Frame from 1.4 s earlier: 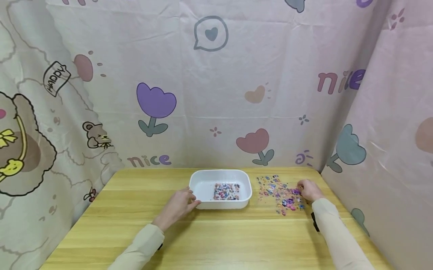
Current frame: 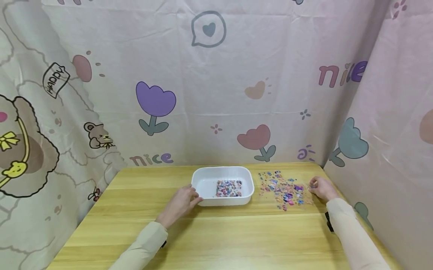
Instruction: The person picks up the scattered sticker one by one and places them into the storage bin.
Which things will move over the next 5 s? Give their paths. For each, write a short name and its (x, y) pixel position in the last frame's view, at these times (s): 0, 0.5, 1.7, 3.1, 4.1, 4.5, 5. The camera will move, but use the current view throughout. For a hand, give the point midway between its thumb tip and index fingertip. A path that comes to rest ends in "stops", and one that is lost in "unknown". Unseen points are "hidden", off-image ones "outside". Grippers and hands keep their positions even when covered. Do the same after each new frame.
clear sticker sheet with pink pony: (298, 192) (303, 189) (291, 166) (240, 170) (226, 181) (224, 183) (222, 188)
right hand: (310, 189) (315, 179) (302, 159) (251, 161) (233, 170) (229, 172) (226, 177)

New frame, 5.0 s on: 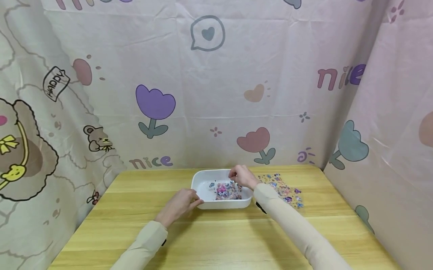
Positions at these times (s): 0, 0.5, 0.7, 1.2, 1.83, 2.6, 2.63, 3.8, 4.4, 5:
right hand: (226, 180) (230, 180) (233, 181) (233, 182) (244, 178) (269, 184) (270, 184) (276, 192) (275, 189) (275, 185)

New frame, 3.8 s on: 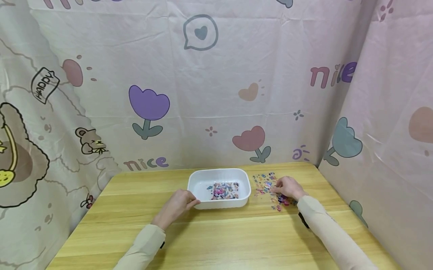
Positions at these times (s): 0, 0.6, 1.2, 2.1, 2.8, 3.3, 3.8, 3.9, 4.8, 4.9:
clear sticker sheet with small pastel figures: (266, 183) (265, 182) (264, 181) (268, 180) (270, 171) (260, 168) (242, 171) (237, 173) (218, 182) (216, 183)
right hand: (272, 190) (271, 187) (271, 184) (278, 177) (280, 173) (270, 173) (252, 176) (246, 178) (226, 186) (223, 187)

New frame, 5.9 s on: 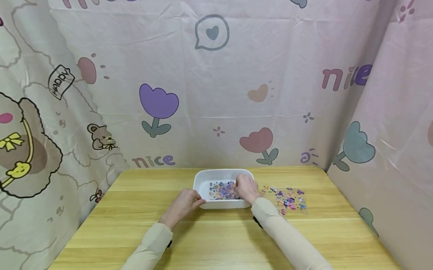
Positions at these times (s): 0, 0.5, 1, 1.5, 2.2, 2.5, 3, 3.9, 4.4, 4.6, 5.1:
clear sticker sheet with scattered cartoon figures: (276, 198) (276, 198) (276, 198) (276, 198) (274, 198) (274, 198) (274, 198) (273, 195) (272, 194) (271, 191) (270, 182)
right hand: (232, 189) (234, 188) (245, 184) (268, 192) (271, 196) (269, 196) (269, 196) (264, 190) (271, 181) (272, 181) (279, 177)

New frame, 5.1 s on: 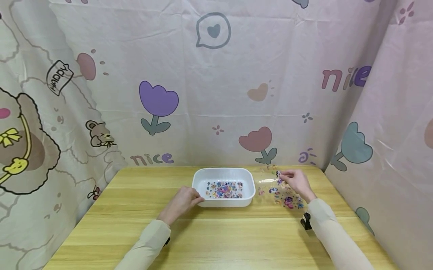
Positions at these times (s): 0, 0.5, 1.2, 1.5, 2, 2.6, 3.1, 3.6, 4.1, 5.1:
clear sticker sheet with scattered cartoon figures: (269, 181) (268, 173) (265, 169) (257, 172) (242, 176) (228, 179) (223, 182) (220, 184) (218, 187) (219, 190)
right hand: (278, 176) (279, 169) (276, 167) (267, 169) (251, 171) (235, 176) (230, 179) (225, 181) (221, 188) (237, 182)

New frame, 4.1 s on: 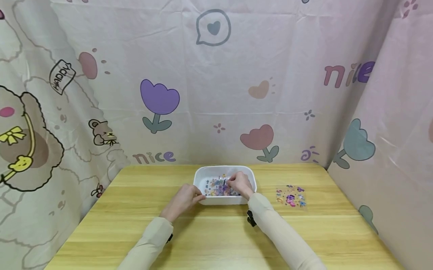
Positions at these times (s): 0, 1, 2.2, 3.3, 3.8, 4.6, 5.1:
clear sticker sheet with purple and pink ponies: (291, 197) (291, 197) (290, 197) (289, 195) (286, 196) (281, 179) (273, 163)
right hand: (223, 186) (239, 180) (283, 192) (295, 191) (297, 195) (291, 176) (285, 169)

